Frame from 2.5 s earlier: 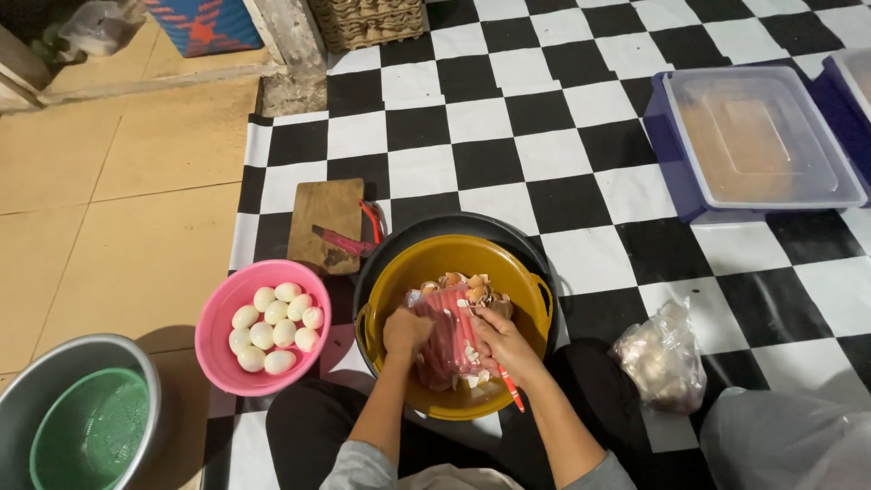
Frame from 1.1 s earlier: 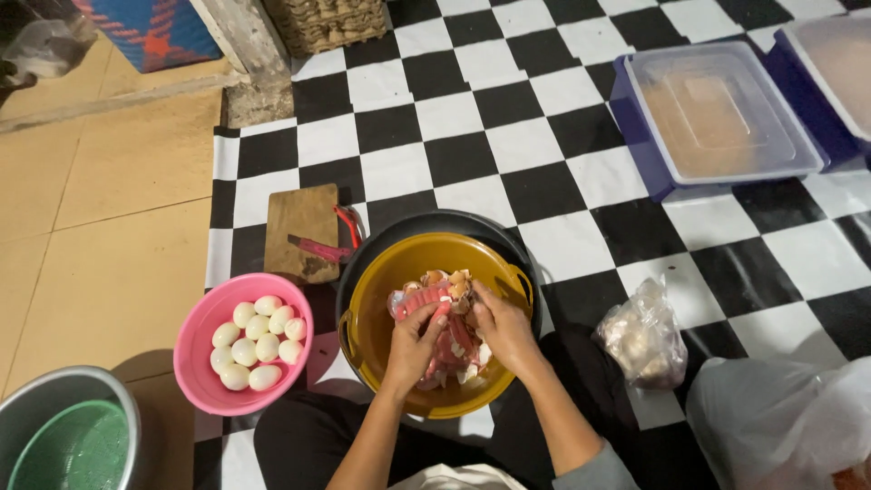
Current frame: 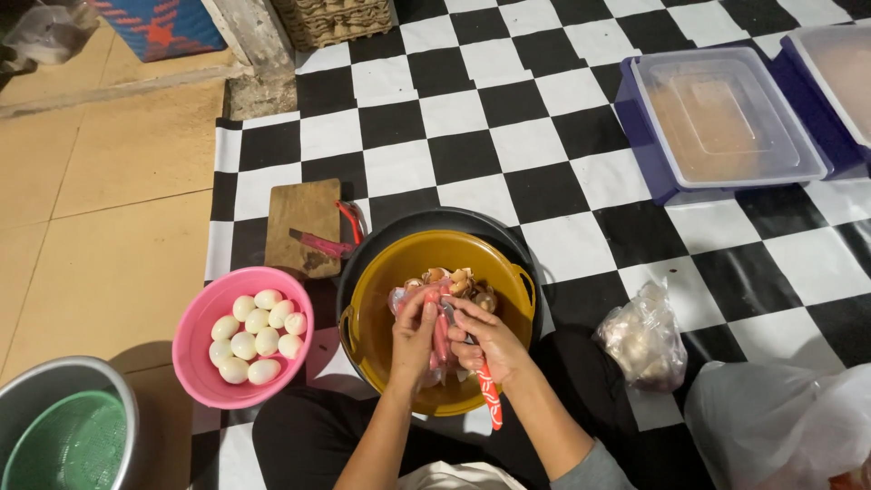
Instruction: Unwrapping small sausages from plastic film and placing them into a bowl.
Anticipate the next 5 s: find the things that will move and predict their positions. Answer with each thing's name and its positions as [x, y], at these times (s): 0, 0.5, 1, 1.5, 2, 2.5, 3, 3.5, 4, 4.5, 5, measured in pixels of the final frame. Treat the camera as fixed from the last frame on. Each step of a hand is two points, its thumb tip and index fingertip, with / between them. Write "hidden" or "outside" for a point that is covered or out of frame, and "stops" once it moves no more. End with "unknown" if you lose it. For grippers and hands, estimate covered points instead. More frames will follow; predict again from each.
knife with red and white handle: [480, 370] [489, 373] [497, 378] [486, 373] [492, 365] [489, 369] [495, 362] [514, 346] [512, 345] [506, 352] [499, 354]
thin pink sausage: [429, 306] [428, 306] [433, 314] [428, 313] [437, 304] [423, 309] [405, 303] [349, 311] [256, 316] [244, 314] [244, 314]
left hand: [432, 305]/[434, 289] [423, 305]/[429, 299] [429, 310]/[431, 301] [440, 314]/[436, 297] [420, 303]/[396, 274] [442, 313]/[446, 312] [372, 291]/[390, 287] [292, 299]/[317, 316] [206, 331]/[248, 335] [403, 306]/[406, 308] [419, 311]/[413, 311]
right hand: [457, 310]/[448, 296] [457, 319]/[446, 297] [458, 323]/[447, 305] [453, 320]/[448, 307] [462, 306]/[454, 292] [458, 313]/[451, 300] [473, 302]/[465, 287] [502, 287]/[497, 274] [495, 288]/[490, 274] [486, 294]/[483, 288] [474, 300]/[467, 293]

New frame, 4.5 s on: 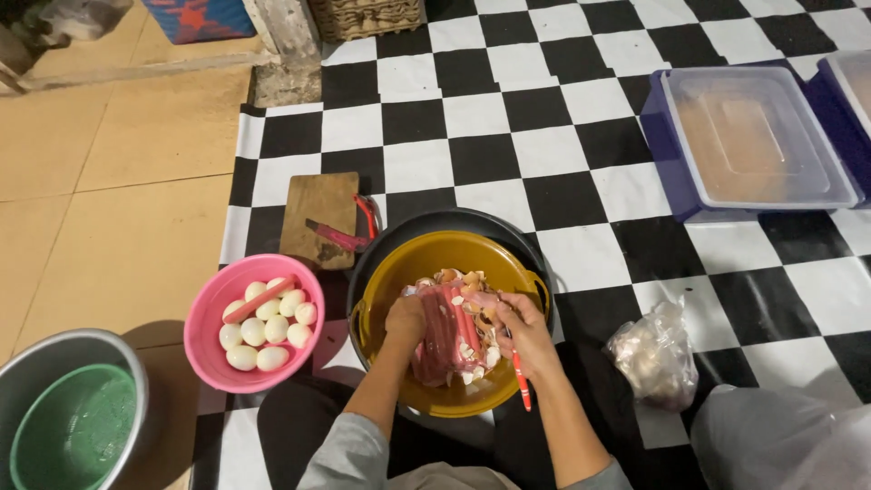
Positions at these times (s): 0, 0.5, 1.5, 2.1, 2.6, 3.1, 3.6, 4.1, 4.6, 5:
knife with red and white handle: [517, 365] [510, 366] [508, 371] hidden hidden hidden hidden hidden hidden [544, 364]
clear plastic pack of sausages: [445, 333] [446, 335] [444, 340] [438, 342] [436, 350] [446, 344] [456, 345] [451, 342] [457, 348] [457, 348]
left hand: [414, 309]/[416, 311] [431, 315]/[424, 315] [411, 316]/[405, 306] [424, 308]/[425, 295] [411, 314]/[413, 309] [421, 300]/[424, 308] [435, 309]/[438, 311] [440, 312]/[437, 304] [449, 305]/[454, 286] [461, 312]/[465, 295]
right hand: [501, 305]/[498, 298] [489, 310]/[483, 302] [485, 312]/[479, 304] [423, 329]/[443, 290] [432, 312]/[435, 293] [450, 311]/[450, 305] [450, 309]/[455, 297] [448, 301]/[459, 292] [468, 312]/[461, 287] [468, 319]/[464, 297]

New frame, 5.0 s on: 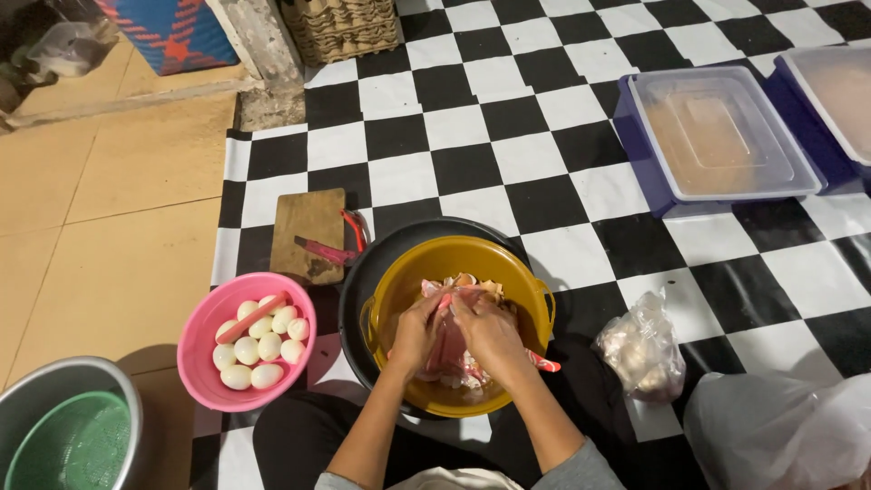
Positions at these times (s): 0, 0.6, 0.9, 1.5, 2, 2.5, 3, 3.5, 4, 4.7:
knife with red and white handle: [533, 358] [495, 374] [492, 374] [482, 369] [494, 372] [496, 369] [496, 367] [484, 372] [475, 374] [498, 365]
thin pink sausage: [441, 306] [442, 305] [438, 308] [430, 299] [436, 309] [431, 313] [442, 316] [424, 303] [410, 302] [395, 293]
left hand: [449, 311]/[452, 295] [449, 308]/[452, 290] [448, 309]/[448, 291] [435, 300]/[435, 294] [436, 305]/[440, 302] [442, 311]/[441, 302] [455, 330]/[444, 297] [445, 316]/[444, 309] [400, 293]/[415, 279] [364, 282]/[387, 275]
right hand: [457, 318]/[452, 298] [463, 307]/[454, 291] [461, 307]/[452, 291] [457, 308]/[448, 296] [458, 312]/[447, 293] [466, 311]/[452, 297] [469, 303]/[458, 292] [454, 316]/[446, 303] [446, 315]/[437, 303] [473, 302]/[467, 293]

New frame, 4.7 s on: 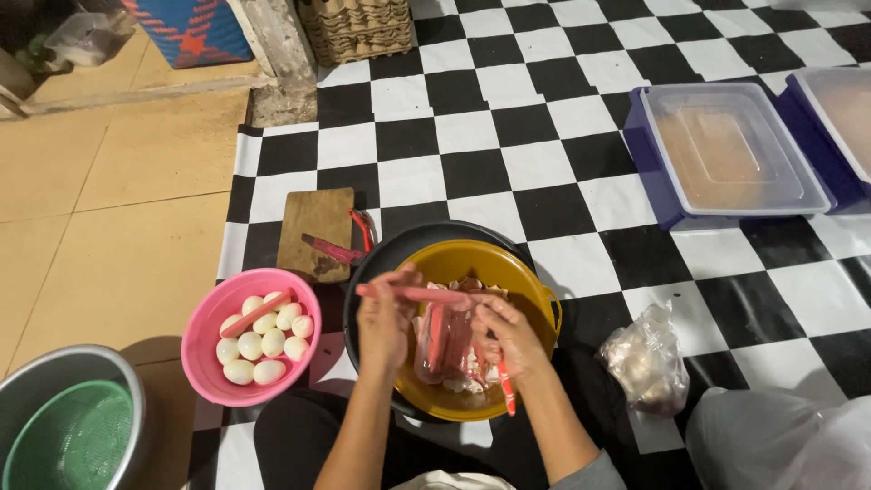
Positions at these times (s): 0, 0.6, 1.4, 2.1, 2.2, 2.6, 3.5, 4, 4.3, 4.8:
knife with red and white handle: [504, 370] [528, 359] [519, 363] [522, 378] [526, 378] [545, 376] [554, 368] [509, 383] [506, 383] [498, 376]
thin pink sausage: [406, 293] [292, 309] [260, 325] stops
thin pink sausage: hidden hidden hidden [413, 297] [415, 298] [448, 305] [457, 316] [453, 310] stops
left hand: [375, 281]/[397, 275] [251, 297]/[269, 306] [439, 317]/[447, 308] [424, 307]/[412, 287] [426, 305]/[421, 286] [462, 316]/[458, 291] [469, 328]/[468, 311] [467, 319]/[465, 293] [468, 317]/[464, 291] [458, 316]/[448, 302]
right hand: [481, 305]/[475, 296] [511, 296]/[506, 290] [497, 304]/[495, 303] [479, 308]/[473, 299] [469, 314]/[461, 296] [465, 322]/[463, 293] [478, 316]/[474, 294] [477, 315]/[468, 300] stops

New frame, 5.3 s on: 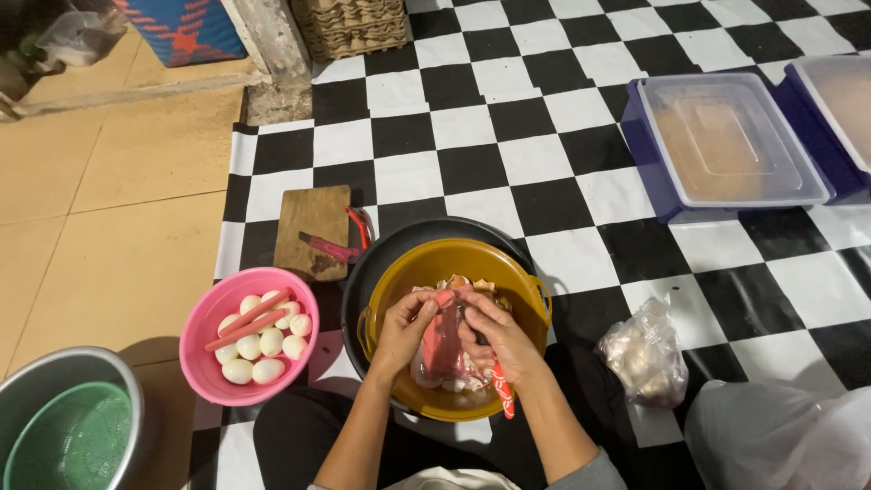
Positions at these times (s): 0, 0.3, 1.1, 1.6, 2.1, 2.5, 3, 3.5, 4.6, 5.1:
knife with red and white handle: [498, 373] [498, 373] [500, 372] [496, 373] [510, 366] [522, 354] [515, 354] [510, 352] [504, 353] [502, 360]
thin pink sausage: [440, 304] [441, 305] [445, 314] [436, 298] [387, 281] [211, 308] [288, 329] stops
clear plastic pack of sausages: [441, 342] [441, 342] [441, 342] [441, 342] [441, 342] [441, 342] [446, 330] [453, 326] [445, 332] [448, 336]
left hand: [437, 301]/[444, 295] [440, 304]/[447, 297] [455, 323]/[459, 310] [441, 300]/[441, 286] [343, 273]/[342, 261] [228, 293]/[217, 289] [426, 313]/[428, 318] [431, 309]/[433, 307] [420, 318]/[425, 303] [422, 314]/[405, 300]
right hand: [469, 309]/[461, 295] [469, 310]/[458, 292] [466, 316]/[459, 304] [467, 310]/[461, 299] [484, 300]/[479, 288] [504, 294]/[500, 284] [501, 292]/[492, 289] [495, 292]/[487, 296] [491, 294]/[486, 298] [481, 301]/[472, 299]

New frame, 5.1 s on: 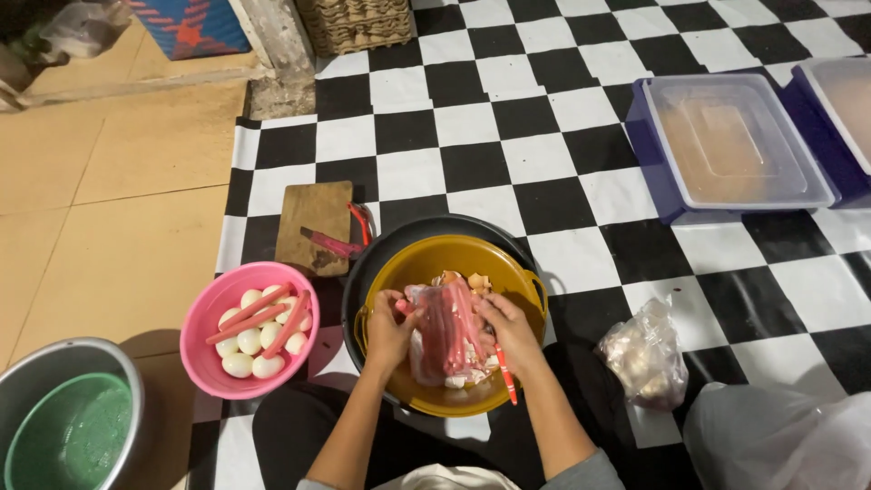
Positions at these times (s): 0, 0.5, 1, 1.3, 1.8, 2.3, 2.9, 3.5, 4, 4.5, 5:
knife with red and white handle: [502, 361] [539, 374] [517, 377] [503, 379] [495, 378] [496, 377] [491, 374] [487, 378] [490, 380] [498, 380] [500, 375]
thin pink sausage: [403, 306] [444, 304] [450, 313] [448, 305] [446, 309] [441, 309] [431, 297] [440, 310] [442, 311] [442, 312] [449, 312]
left hand: [422, 313]/[405, 299] [450, 312]/[449, 291] [459, 317]/[461, 303] [459, 314]/[458, 295] [458, 316]/[452, 299] [458, 315]/[449, 297] [435, 308]/[437, 285] [459, 322]/[447, 304] [451, 319]/[439, 303] [450, 315]/[445, 299] [439, 320]/[448, 303]
right hand: [482, 301]/[473, 299] [458, 322]/[451, 293] [486, 307]/[482, 284] [471, 311]/[461, 296] stops

